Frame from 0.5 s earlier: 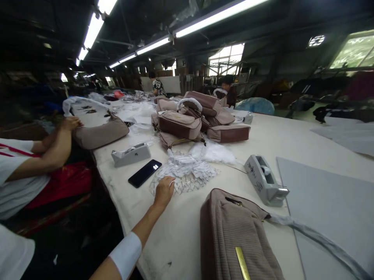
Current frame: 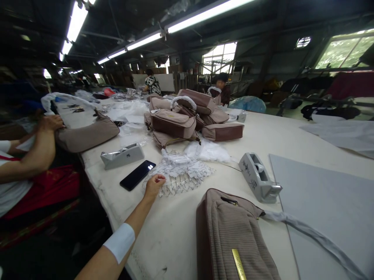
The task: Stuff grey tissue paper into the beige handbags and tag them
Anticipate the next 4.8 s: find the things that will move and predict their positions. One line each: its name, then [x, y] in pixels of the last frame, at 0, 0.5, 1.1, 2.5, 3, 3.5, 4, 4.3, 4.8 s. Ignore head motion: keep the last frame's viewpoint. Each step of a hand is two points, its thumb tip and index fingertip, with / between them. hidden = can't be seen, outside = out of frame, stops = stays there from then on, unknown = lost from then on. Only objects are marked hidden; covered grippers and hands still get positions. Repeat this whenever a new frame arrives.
beige handbag with gold plate: [234, 243] [234, 243] [234, 250] [225, 261] [215, 253] [213, 255] stops
small white zipper-pull sleeve: hidden hidden [185, 190] [224, 213] [217, 207] [227, 209] [235, 211] [231, 206] [232, 207]
left hand: [165, 178]/[164, 179] [166, 182]/[167, 176] [187, 191]/[185, 196] [224, 212]/[224, 217] [214, 207]/[218, 206] [230, 207]/[232, 209] [237, 208]/[239, 213] [236, 205]/[232, 206] [238, 206]/[231, 210]

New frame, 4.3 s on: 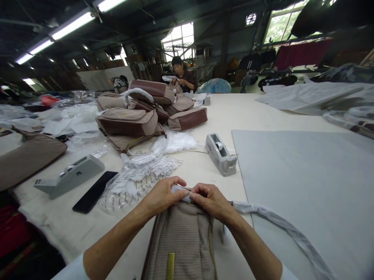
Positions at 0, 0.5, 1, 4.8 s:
beige handbag with gold plate: [180, 245] [181, 244] [182, 244] [194, 241]
small white zipper-pull sleeve: [183, 194] [184, 195] [180, 195] [187, 205]
left hand: [187, 192]/[186, 193] [188, 192]/[186, 197] [187, 196]/[187, 199] [180, 207]/[185, 206]

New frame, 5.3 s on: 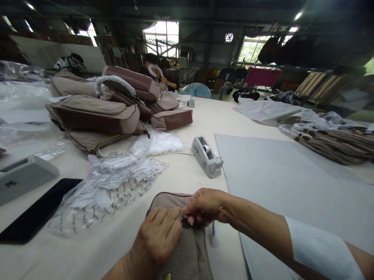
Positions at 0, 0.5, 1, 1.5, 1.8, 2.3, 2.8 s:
beige handbag with gold plate: [186, 253] [182, 267] outside outside outside outside [160, 265]
small white zipper-pull sleeve: [183, 214] [182, 217] [176, 222] [169, 227] [162, 228] [161, 227] hidden
left hand: [179, 222]/[182, 224] [175, 220]/[181, 222] [177, 217]/[168, 223] [172, 218]/[170, 229] [170, 214]/[164, 233] [155, 235]/[160, 238] [165, 225]/[161, 228]
right hand: [184, 214]/[188, 217] [190, 227]/[190, 207] [172, 231]/[177, 213] [174, 223]/[170, 207] [167, 217]/[168, 212] [167, 233]/[154, 222] [171, 224]/[164, 218]

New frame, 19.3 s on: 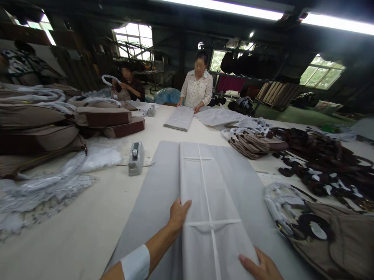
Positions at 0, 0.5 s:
right hand: [243, 250]/[239, 245] [214, 229]/[215, 224]

